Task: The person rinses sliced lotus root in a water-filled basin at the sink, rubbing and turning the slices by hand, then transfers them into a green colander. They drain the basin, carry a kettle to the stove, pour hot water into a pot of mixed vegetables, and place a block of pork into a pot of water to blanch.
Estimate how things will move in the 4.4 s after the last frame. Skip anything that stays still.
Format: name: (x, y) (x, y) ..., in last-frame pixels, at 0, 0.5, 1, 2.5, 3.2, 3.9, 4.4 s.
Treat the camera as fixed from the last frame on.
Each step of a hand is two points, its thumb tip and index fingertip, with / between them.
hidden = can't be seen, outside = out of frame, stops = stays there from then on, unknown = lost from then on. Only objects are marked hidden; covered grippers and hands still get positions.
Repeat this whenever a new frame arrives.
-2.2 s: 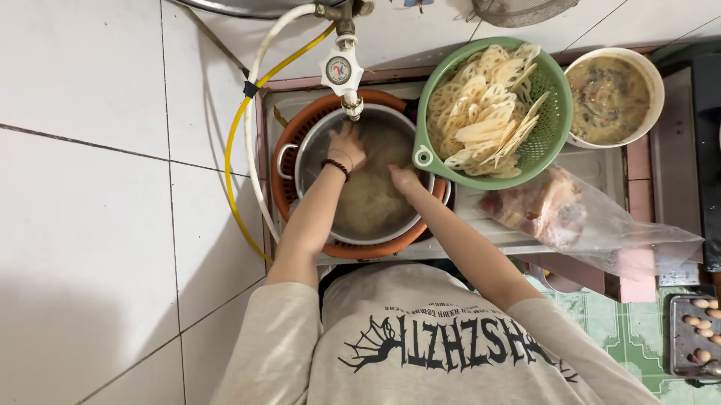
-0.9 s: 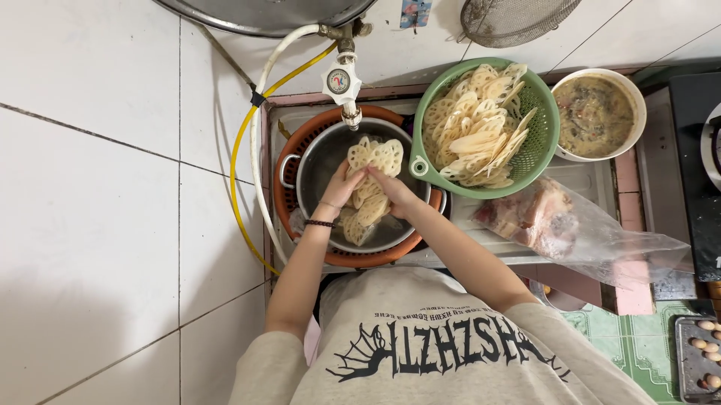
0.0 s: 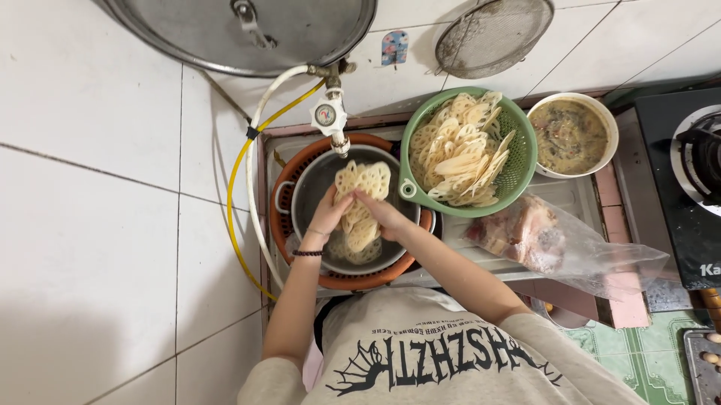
large bunch of lotus root slices: (360, 206) (363, 204) (363, 219) (467, 138) hidden hidden hidden
left hand: (352, 194)/(342, 181) (352, 194)/(342, 181) (356, 207)/(346, 193) (422, 145)/(421, 133) (395, 215)/(401, 204) (346, 220)/(339, 215) (363, 214)/(371, 227)
right hand: (356, 188)/(353, 201) (359, 188)/(352, 202) (362, 202)/(354, 212) (499, 170)/(519, 147) (380, 246)/(388, 234) (373, 216)/(372, 216) (367, 210)/(361, 222)

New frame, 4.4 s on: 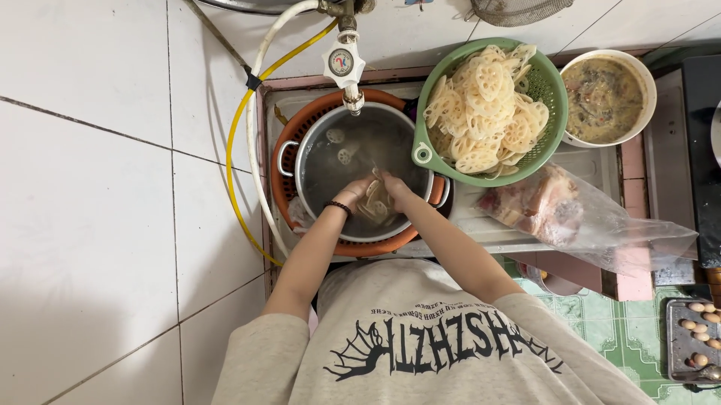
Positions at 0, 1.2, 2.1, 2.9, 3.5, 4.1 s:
round bunch of lotus root slices: (375, 199) (366, 174) (357, 185) (442, 121) (509, 96) hidden
left hand: (375, 171)/(383, 185) (362, 156)/(366, 147) (355, 159)/(357, 153) (447, 99)/(449, 81) (531, 89)/(525, 54) (474, 72)/(491, 62)
right hand: (380, 168)/(372, 180) (374, 163)/(381, 143) (367, 168)/(373, 153) (457, 113)/(470, 84) (524, 108)/(552, 79) (562, 133)/(555, 99)

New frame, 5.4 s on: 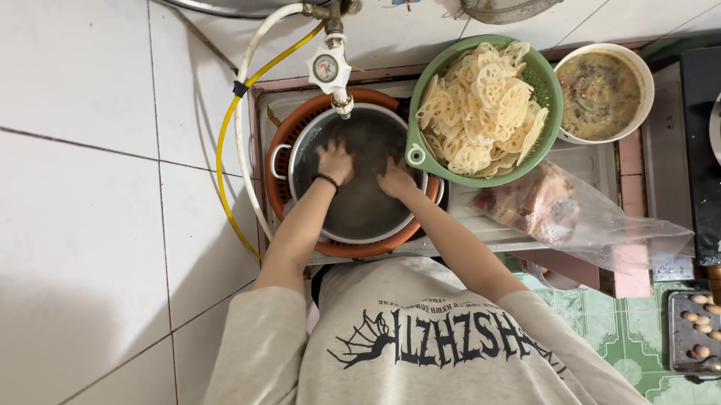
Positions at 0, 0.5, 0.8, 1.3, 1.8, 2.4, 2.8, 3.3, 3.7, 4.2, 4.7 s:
small bunch of lotus root slices: hidden hidden hidden (364, 216) (369, 213) (345, 168) (344, 168) (354, 169) (444, 81) (512, 70) hidden
left hand: (347, 167)/(355, 154) (365, 208)/(363, 210) (383, 203)/(379, 204) (385, 210)/(385, 193) (388, 203)/(383, 207) (356, 146)/(361, 163) (357, 145)/(360, 162) (376, 145)/(370, 154) (469, 89)/(444, 79) (520, 94)/(522, 61) (522, 45)/(513, 39)
right hand: (376, 172)/(389, 151) (372, 193)/(374, 192) (366, 193)/(367, 198) (369, 173)/(372, 189) (378, 162)/(386, 161) (367, 201)/(379, 197) (338, 225)/(343, 215) (338, 232)/(316, 215) (329, 241)/(321, 214) (341, 229)/(336, 211) (343, 218)/(335, 205)

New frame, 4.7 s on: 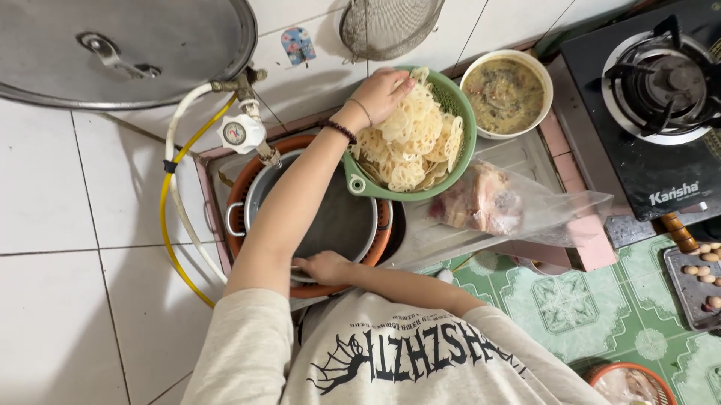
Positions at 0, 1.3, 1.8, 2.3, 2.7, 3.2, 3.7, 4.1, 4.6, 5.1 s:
metal pot with two handles: (311, 216) (311, 216) (311, 216) (311, 216) (311, 216) (311, 216) (311, 216) (303, 213) (303, 225) (300, 226)
long lotus root slice: (301, 273) (444, 140) (459, 151) (440, 167) stops
left hand: (413, 85)/(409, 78) (357, 240)/(350, 235) (355, 237)/(362, 232) (283, 207)/(280, 198) (317, 230)/(311, 225) (342, 263)/(340, 258) (323, 288)/(318, 268) (318, 278)/(322, 276) (323, 282)/(318, 282) (315, 281)/(310, 281)
right hand: (303, 274)/(293, 263) (446, 133)/(449, 148) (438, 143)/(444, 133) (471, 152)/(469, 149) (338, 246)/(330, 236) (345, 251)/(345, 249) (359, 252)/(355, 245) (406, 192)/(404, 185) (409, 192)/(401, 184) (412, 194)/(404, 186)

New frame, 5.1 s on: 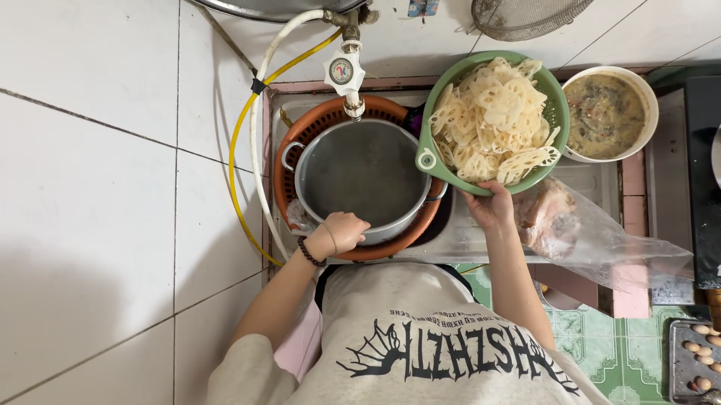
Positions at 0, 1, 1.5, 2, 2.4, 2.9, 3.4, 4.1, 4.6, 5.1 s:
metal pot with two handles: (363, 180) (364, 184) (361, 187) (358, 198) (357, 209) (357, 210) (351, 205) (336, 206) (366, 190) (369, 177)
left hand: (363, 237)/(357, 236) (358, 233)/(360, 226) (356, 231)/(357, 222) (354, 234)/(353, 220) (354, 238)/(355, 221) (395, 187)/(375, 186) (409, 193)/(361, 183) (413, 244)/(380, 213) (331, 232)/(328, 234) (371, 246)/(370, 247)

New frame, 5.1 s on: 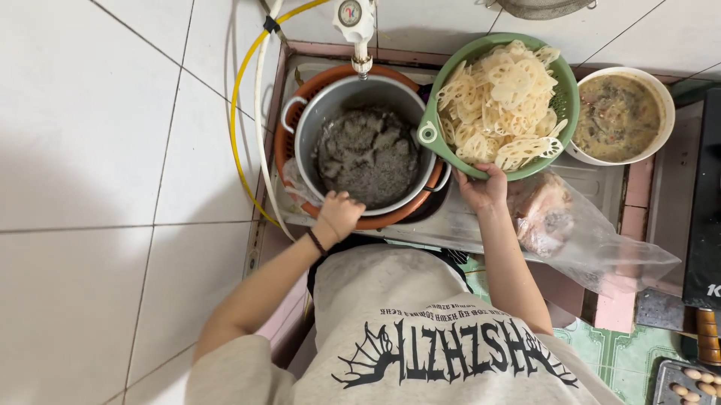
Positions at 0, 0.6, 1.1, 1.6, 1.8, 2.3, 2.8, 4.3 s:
green plastic colander: (502, 107) (510, 107) (526, 113) stops
pork in a clear plastic bag: (544, 215) (544, 215) (544, 215) (544, 215) (544, 215) (546, 213) (597, 235) outside
left hand: (356, 213)/(355, 215) (378, 208)/(380, 185) (504, 79)/(503, 52) (369, 155)/(368, 126) (409, 182)/(416, 151) (638, 300)/(664, 303) (436, 144)/(442, 135) outside
right hand: (479, 164)/(465, 156) (490, 175)/(486, 164) (498, 210)/(486, 194) (474, 235)/(470, 218) (548, 265)/(561, 251) (618, 280)/(622, 273) (616, 276)/(618, 275) outside

